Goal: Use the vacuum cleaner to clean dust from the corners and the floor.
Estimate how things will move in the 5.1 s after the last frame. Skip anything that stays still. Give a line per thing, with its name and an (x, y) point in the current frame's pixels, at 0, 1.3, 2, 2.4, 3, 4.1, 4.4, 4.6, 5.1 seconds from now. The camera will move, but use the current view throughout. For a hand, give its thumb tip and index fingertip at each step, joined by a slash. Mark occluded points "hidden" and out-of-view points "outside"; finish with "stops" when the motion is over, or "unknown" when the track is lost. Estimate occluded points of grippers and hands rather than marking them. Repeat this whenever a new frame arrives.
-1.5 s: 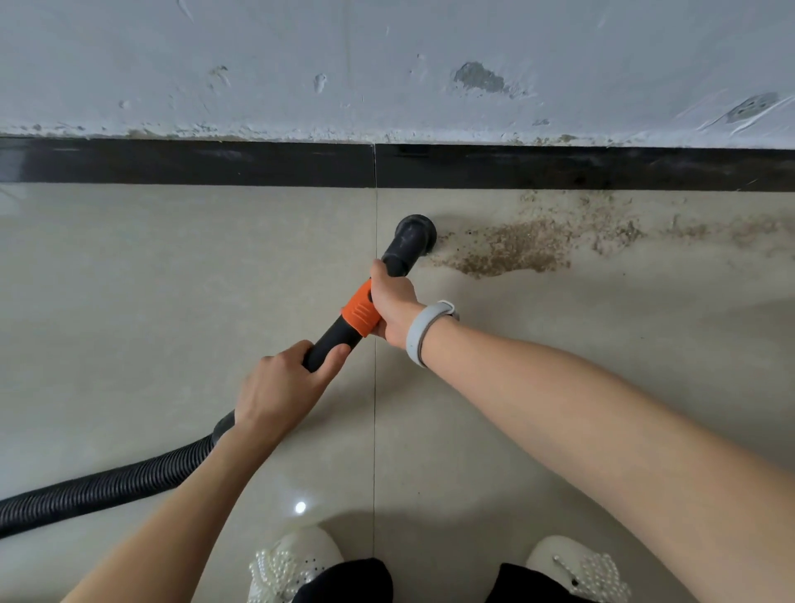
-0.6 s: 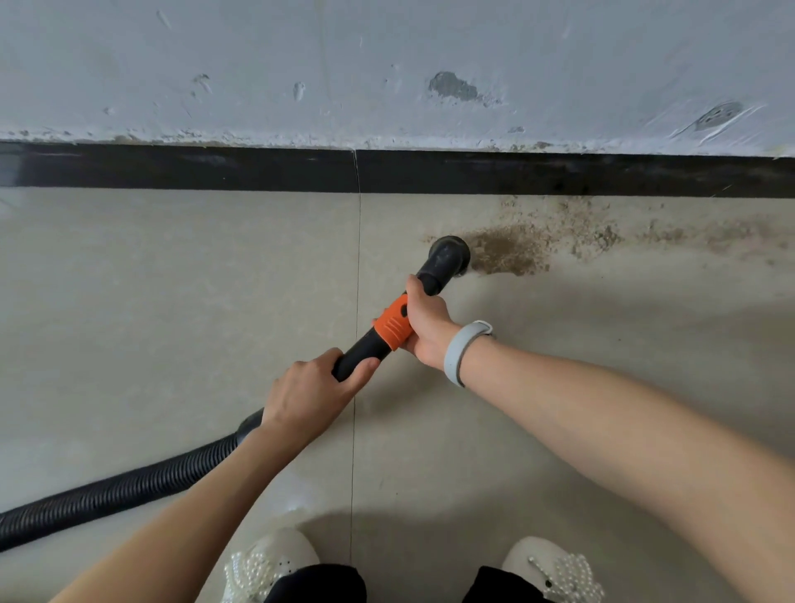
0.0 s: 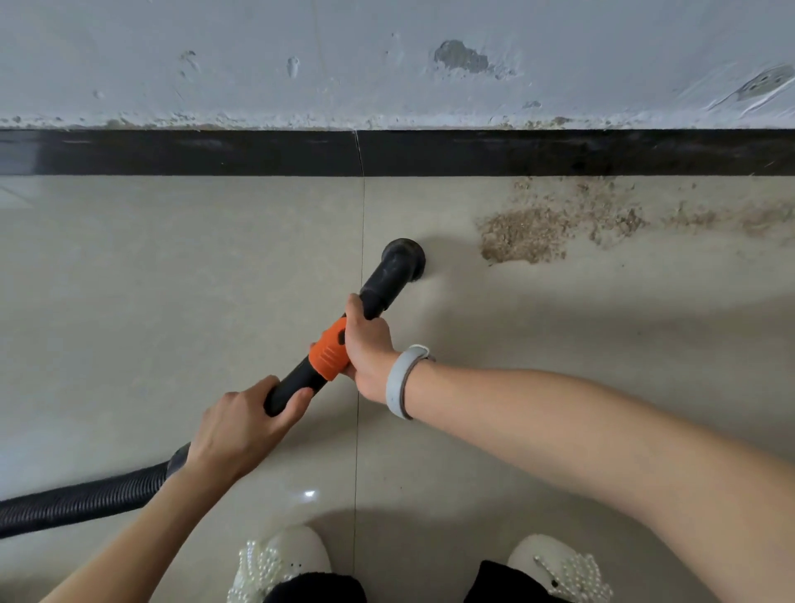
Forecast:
black vacuum hose with orange collar and round nozzle: (329, 352) (280, 438) (272, 475) (275, 567) (269, 589) (175, 578) (144, 566) (126, 501) (108, 545)
left hand: (302, 384)/(273, 409) (293, 459)/(266, 425) (281, 488)/(264, 449) (287, 587)/(277, 527) outside/(268, 548) outside/(186, 543) (147, 587)/(143, 530) (130, 520)/(112, 476) (58, 587)/(66, 556)
right hand: (344, 290)/(339, 318) (368, 386)/(357, 349) (414, 446)/(430, 388) (446, 486)/(457, 425) (466, 568)/(460, 465) (332, 582)/(332, 543) (252, 547)/(249, 500) (277, 488)/(252, 440) (403, 573)/(415, 509)

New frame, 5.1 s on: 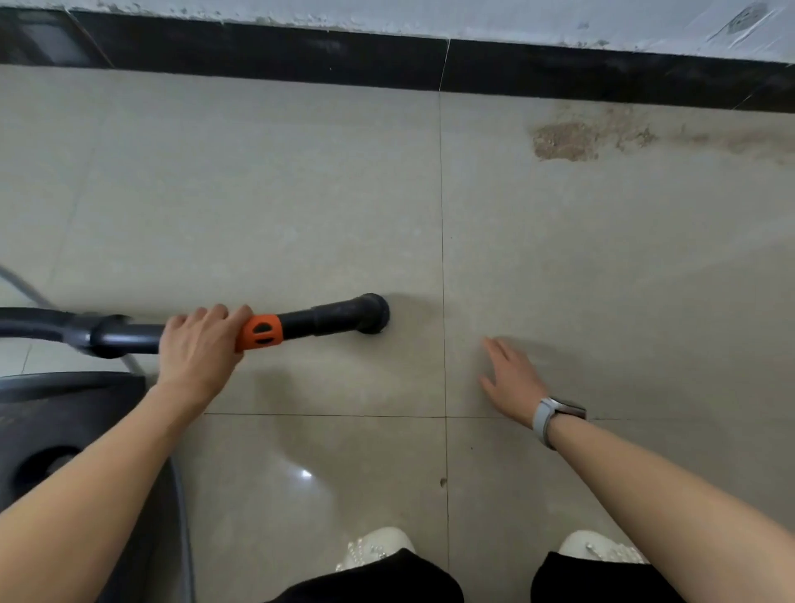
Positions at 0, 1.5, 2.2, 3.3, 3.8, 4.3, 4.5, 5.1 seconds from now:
black vacuum hose with orange collar and round nozzle: (258, 332) (448, 436) (402, 428) (355, 255) (337, 230) (468, 168) (498, 144) (469, 154)
left hand: (222, 357)/(231, 332) (424, 438)/(436, 417) (357, 464)/(387, 421) (358, 269)/(327, 254) (346, 246)/(321, 235) (483, 177)/(457, 170) (486, 166)/(461, 167) (451, 175)/(429, 168)
right hand: (482, 374)/(487, 335) (597, 339)/(596, 326) (561, 365)/(559, 354) (407, 230)/(407, 251) (380, 187)/(388, 201) (477, 132)/(470, 149) (509, 107)/(497, 128) (465, 120)/(464, 146)

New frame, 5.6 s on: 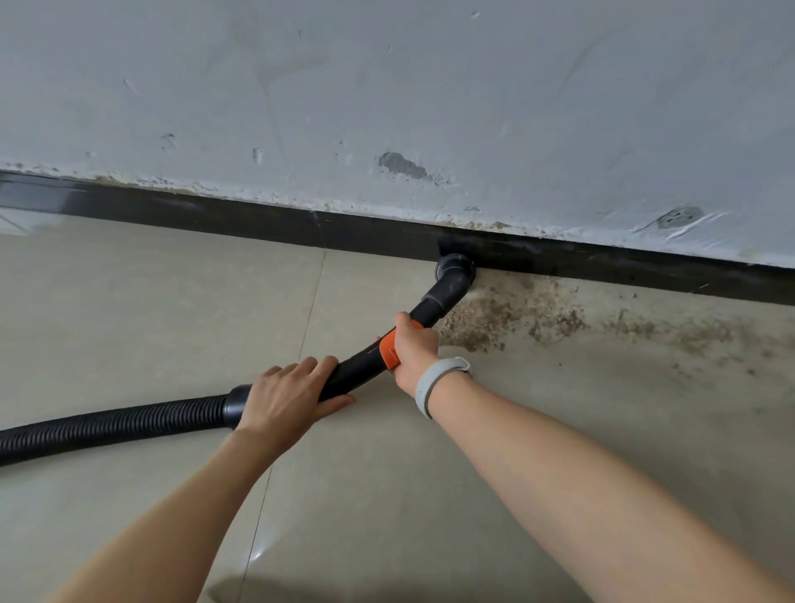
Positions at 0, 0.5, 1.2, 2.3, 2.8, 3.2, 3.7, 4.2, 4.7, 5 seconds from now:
black vacuum hose with orange collar and round nozzle: (390, 349) (486, 344) (630, 346) (349, 324) (315, 326) (312, 397) (346, 341) (279, 424) (368, 424) (365, 410)
left hand: (340, 409)/(319, 382) (408, 402)/(389, 375) (569, 373)/(547, 339) (300, 369)/(286, 352) (277, 357)/(261, 353) (269, 432)/(253, 423) (313, 383)/(301, 378) (239, 464)/(227, 456) (307, 458)/(300, 442) (299, 461)/(295, 440)
right hand: (389, 317)/(396, 327) (483, 311)/(483, 324) (626, 317)/(625, 332) (354, 290)/(366, 308) (321, 297)/(328, 312) (327, 368)/(335, 378) (347, 311)/(363, 325) (289, 397)/(302, 404) (373, 404)/(377, 404) (374, 387)/(381, 392)

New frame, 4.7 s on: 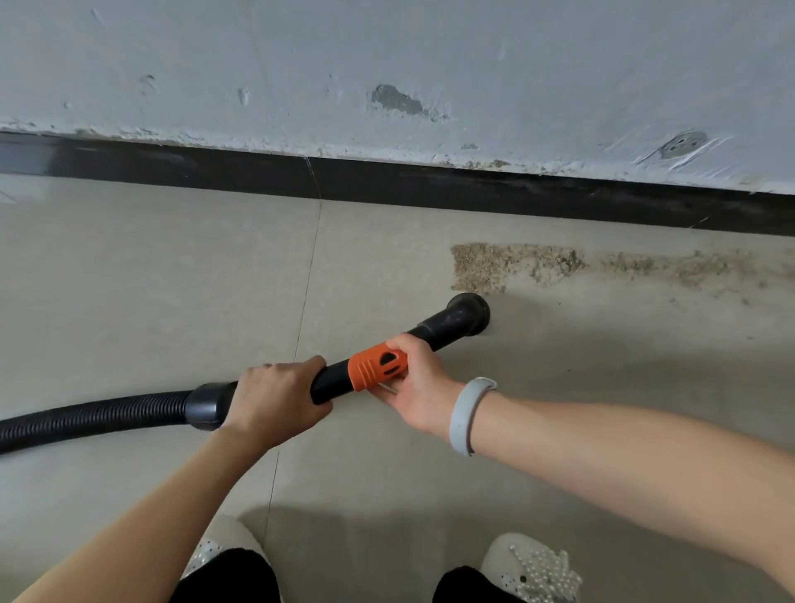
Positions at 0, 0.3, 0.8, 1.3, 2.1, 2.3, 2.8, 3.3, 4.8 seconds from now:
black vacuum hose with orange collar and round nozzle: (375, 366) (371, 353) (375, 304) (390, 293) (397, 348) (419, 336) (422, 287) (433, 331) (383, 364)
left hand: (319, 400)/(311, 385) (311, 404)/(306, 384) (333, 332)/(325, 326) (352, 326)/(347, 317) (353, 370)/(350, 362) (375, 360)/(370, 348) (384, 320)/(376, 312) (396, 354)/(391, 345) (337, 391)/(328, 378)
right hand: (379, 346)/(383, 347) (380, 331)/(386, 335) (388, 273)/(387, 287) (406, 262)/(410, 277) (411, 322)/(416, 335) (434, 309)/(433, 320) (432, 256)/(433, 270) (448, 297)/(447, 311) (400, 330)/(393, 348)

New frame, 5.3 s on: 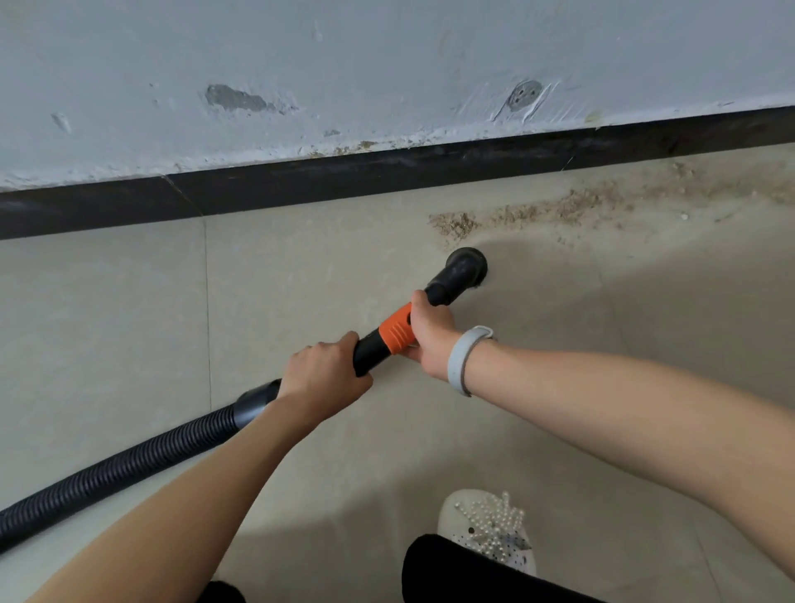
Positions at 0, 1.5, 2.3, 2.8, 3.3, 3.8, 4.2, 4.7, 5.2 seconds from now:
black vacuum hose with orange collar and round nozzle: (397, 329) (419, 286) (387, 266) (451, 248) (436, 272) (436, 264) (473, 249) (508, 310) (494, 259)
left hand: (359, 365)/(350, 351) (388, 325)/(385, 309) (358, 299)/(346, 292) (423, 284)/(412, 276) (404, 311)/(396, 300) (412, 306)/(403, 296) (443, 289)/(437, 275) (468, 336)/(466, 322) (466, 287)/(460, 273)
right hand: (411, 298)/(408, 314) (431, 253)/(430, 275) (393, 235)/(394, 252) (454, 218)/(455, 237) (443, 240)/(439, 255) (443, 230)/(438, 247) (484, 221)/(476, 235) (524, 283)/(517, 294) (511, 226)/(503, 242)

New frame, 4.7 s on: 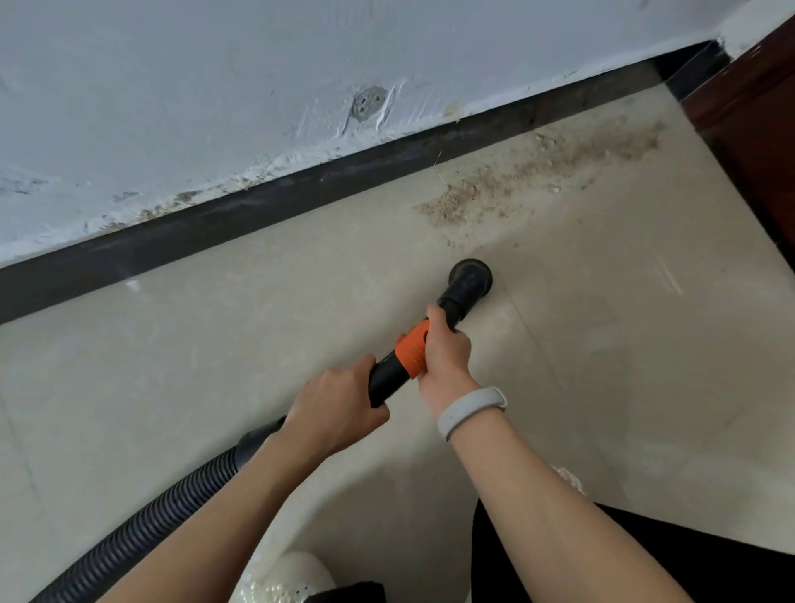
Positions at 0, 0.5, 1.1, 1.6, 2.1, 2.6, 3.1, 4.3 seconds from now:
black vacuum hose with orange collar and round nozzle: (412, 348) (385, 292) (414, 274) (421, 289) (378, 277) (219, 412) hidden hidden
left hand: (377, 393)/(371, 379) (362, 335)/(351, 322) (395, 320)/(384, 304) (400, 333)/(386, 321) (366, 325)/(347, 315) outside unknown
right hand: (422, 311)/(418, 322) (395, 250)/(392, 264) (420, 234)/(417, 246) (424, 253)/(423, 268) (380, 234)/(376, 253) (207, 310)/(265, 331) unknown

